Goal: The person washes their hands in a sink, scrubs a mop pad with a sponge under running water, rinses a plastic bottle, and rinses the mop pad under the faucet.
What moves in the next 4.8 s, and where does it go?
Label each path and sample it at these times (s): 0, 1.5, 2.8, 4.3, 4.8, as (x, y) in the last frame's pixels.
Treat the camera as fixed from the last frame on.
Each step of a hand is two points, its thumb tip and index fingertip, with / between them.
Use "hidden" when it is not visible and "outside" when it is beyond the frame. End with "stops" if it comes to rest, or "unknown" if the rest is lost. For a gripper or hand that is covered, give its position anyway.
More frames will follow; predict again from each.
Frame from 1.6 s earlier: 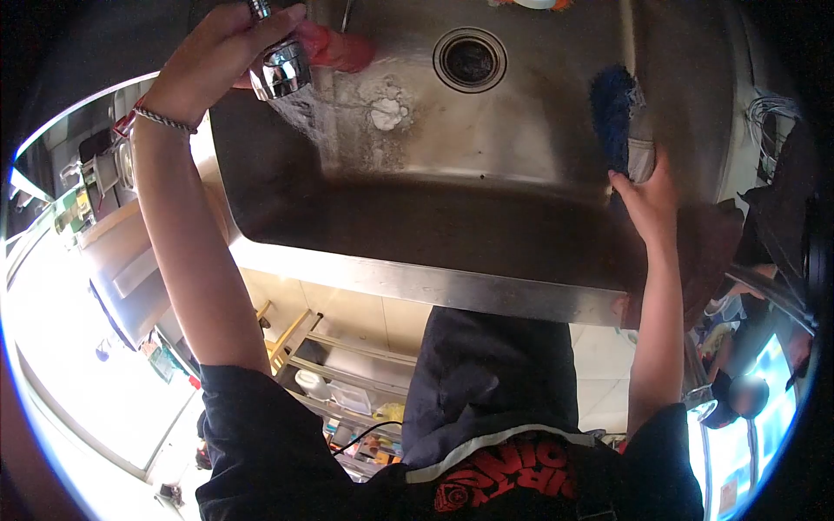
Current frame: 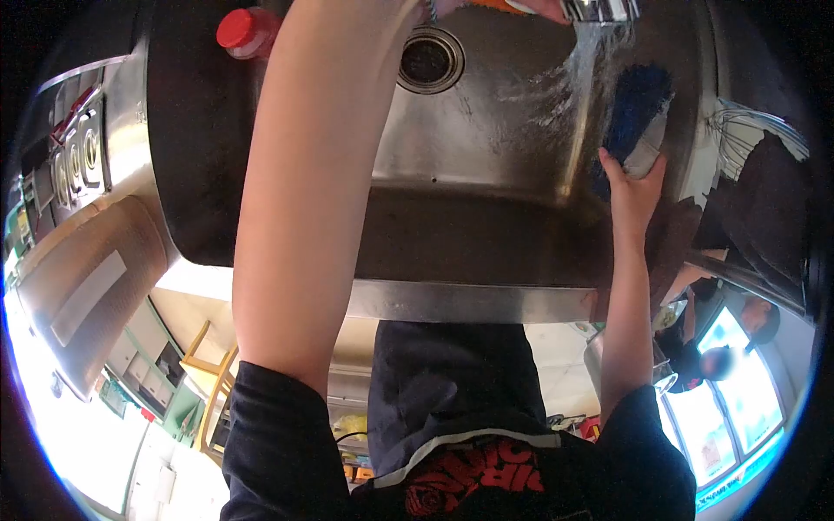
dark blue mop pad: (636, 120) (392, 130) (351, 85) (366, 95) (368, 85)
orange scrub brush: (495, 5) (495, 5) (495, 5) (366, 45) outside
chrome flexible faucet sprayer: (599, 10) (282, 18) (319, 15) stops
right hand: (605, 147)/(644, 141) (423, 133)/(399, 135) (395, 21)/(408, 5) (388, 46)/(387, 25) (358, 0)/outside

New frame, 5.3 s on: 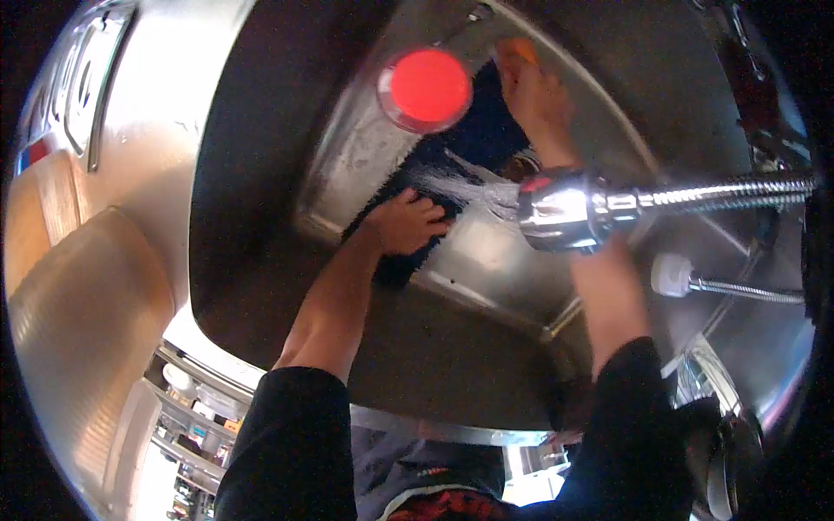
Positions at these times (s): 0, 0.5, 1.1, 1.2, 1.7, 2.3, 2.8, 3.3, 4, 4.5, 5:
dark blue mop pad: (446, 163) (449, 165) (452, 156) (468, 136) (441, 194) (457, 153) (450, 155) (444, 138) (445, 164) (464, 178) (466, 161)
orange scrub brush: (516, 55) (512, 128) (500, 108) (532, 80) (556, 122) (545, 134) (524, 167) (551, 95) hidden hidden (441, 210)
left hand: (429, 245)/(448, 235) (418, 233)/(435, 220) (443, 217)/(455, 207) (460, 197)/(473, 189) (443, 234)/(449, 225) (447, 214)/(445, 206) (447, 214)/(441, 208) (440, 217)/(437, 208) (448, 213)/(444, 208) (481, 114)/(484, 100) (475, 104)/(487, 89)
right hand: (489, 89)/(503, 76) (537, 101)/(551, 95) (513, 122)/(526, 108) (509, 124)/(520, 112) (514, 132)/(528, 118) (519, 133)/(520, 121) (512, 175)/(512, 158) (530, 107)/(532, 91) (471, 135)/(467, 114) (514, 145)/(535, 110) (438, 228)/(450, 193)

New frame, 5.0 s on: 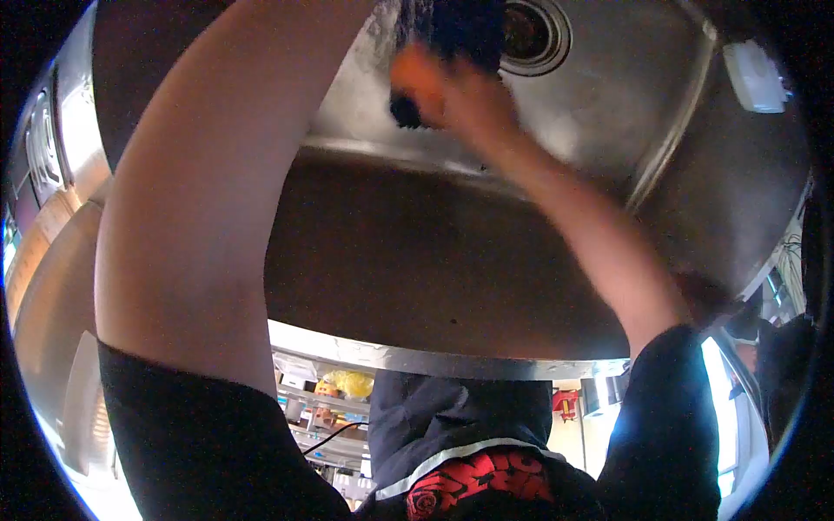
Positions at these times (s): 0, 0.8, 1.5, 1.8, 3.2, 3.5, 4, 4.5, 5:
dark blue mop pad: (450, 33) (445, 34) (429, 48) (421, 56) hidden (475, 69) (457, 43) (476, 60) (488, 57)
orange scrub brush: (417, 78) (405, 106) (418, 142) (424, 156) hidden (644, 50) (699, 43) stops
right hand: (429, 107)/(428, 61) (404, 116)/(411, 78) unknown

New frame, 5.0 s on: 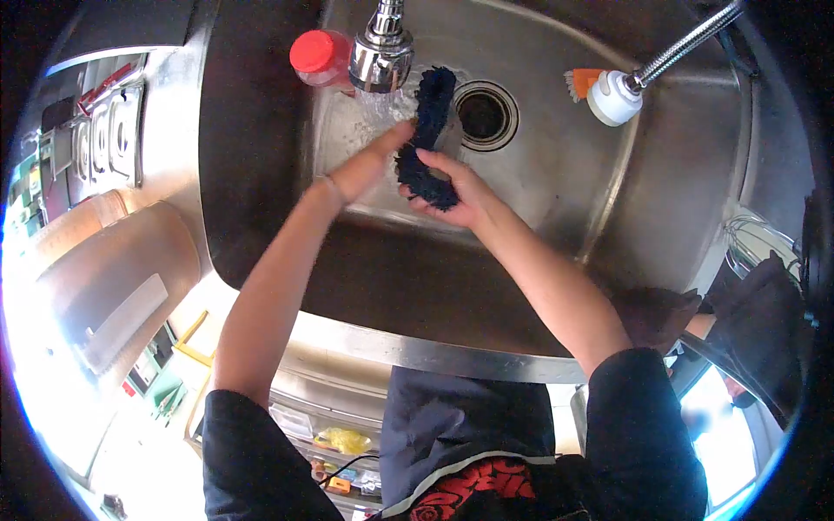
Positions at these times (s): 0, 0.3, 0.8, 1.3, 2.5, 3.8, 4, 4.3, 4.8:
dark blue mop pad: (429, 137) (415, 145) (433, 182) (416, 186) (457, 147) (409, 118) stops
plastic bottle of pink liquid: (331, 65) (331, 65) (331, 65) (331, 65) (331, 65) (356, 64) (368, 61) (395, 114) (510, 195)
red bottle cap: (311, 52) (311, 52) (311, 52) (311, 52) (311, 52) (351, 43) (358, 42) (383, 47) (482, 132)
left hand: (410, 141)/(423, 125) (371, 101)/(422, 106) (454, 141)/(437, 126) (408, 160)/(388, 171) (388, 192)/(390, 129) (395, 74)/(320, 37) (387, 49)/(337, 27) (408, 95)/(383, 46) (500, 141)/(495, 103)
right hand: (426, 147)/(403, 152) (432, 141)/(388, 140) (417, 212)/(423, 215) (438, 199)/(438, 190) (550, 134)/(546, 112) unknown

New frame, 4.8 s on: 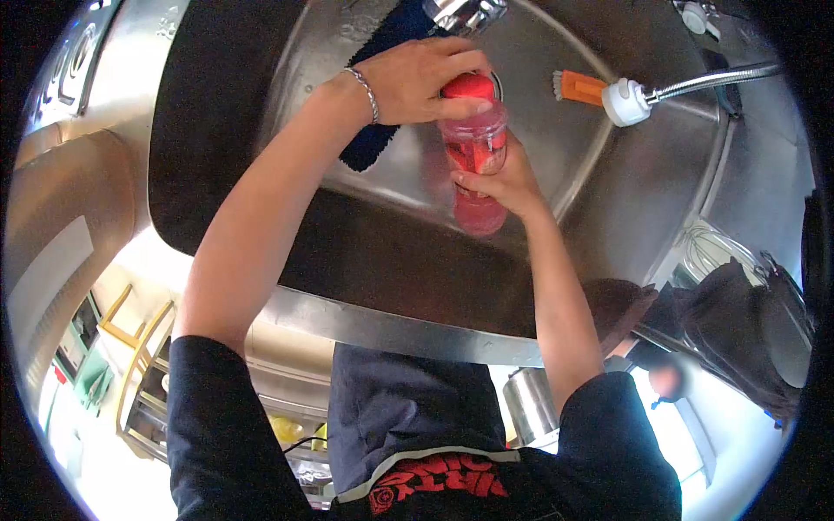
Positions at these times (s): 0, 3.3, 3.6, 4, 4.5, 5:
plastic bottle of pink liquid: (477, 167) (448, 128) (441, 109) (480, 155) (472, 148) (465, 142)
red bottle cap: (469, 89) (382, 65) (411, 84) hidden hidden hidden
left hand: (480, 106)/(481, 67) (405, 25)/(366, 53) (432, 52)/(431, 36) (486, 104)/(472, 87) unknown
right hand: (453, 177)/(469, 119) (413, 146)/(451, 94) (429, 151)/(467, 97) (460, 176)/(496, 124) unknown

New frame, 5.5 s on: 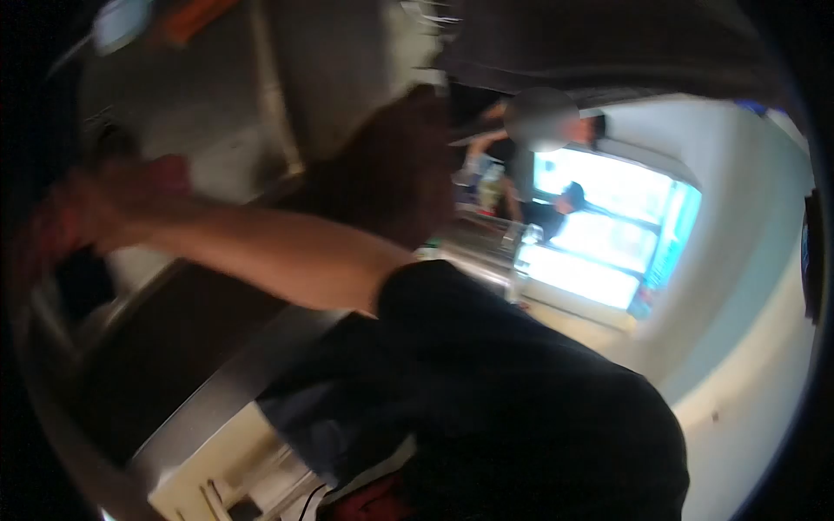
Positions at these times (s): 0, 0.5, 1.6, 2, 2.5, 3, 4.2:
dark blue mop pad: (83, 280) (83, 280) (83, 280) (83, 280) (83, 280) (83, 280) (75, 215)
orange scrub brush: (198, 16) (198, 16) (198, 16) (198, 16) (198, 16) (198, 16) (72, 224)
plastic bottle of pink liquid: (98, 202) (134, 231) hidden hidden hidden hidden hidden
left hand: (36, 228)/(41, 226) (30, 228)/(36, 255) unknown
right hand: (113, 238)/(86, 196) (87, 296)/(69, 235) unknown

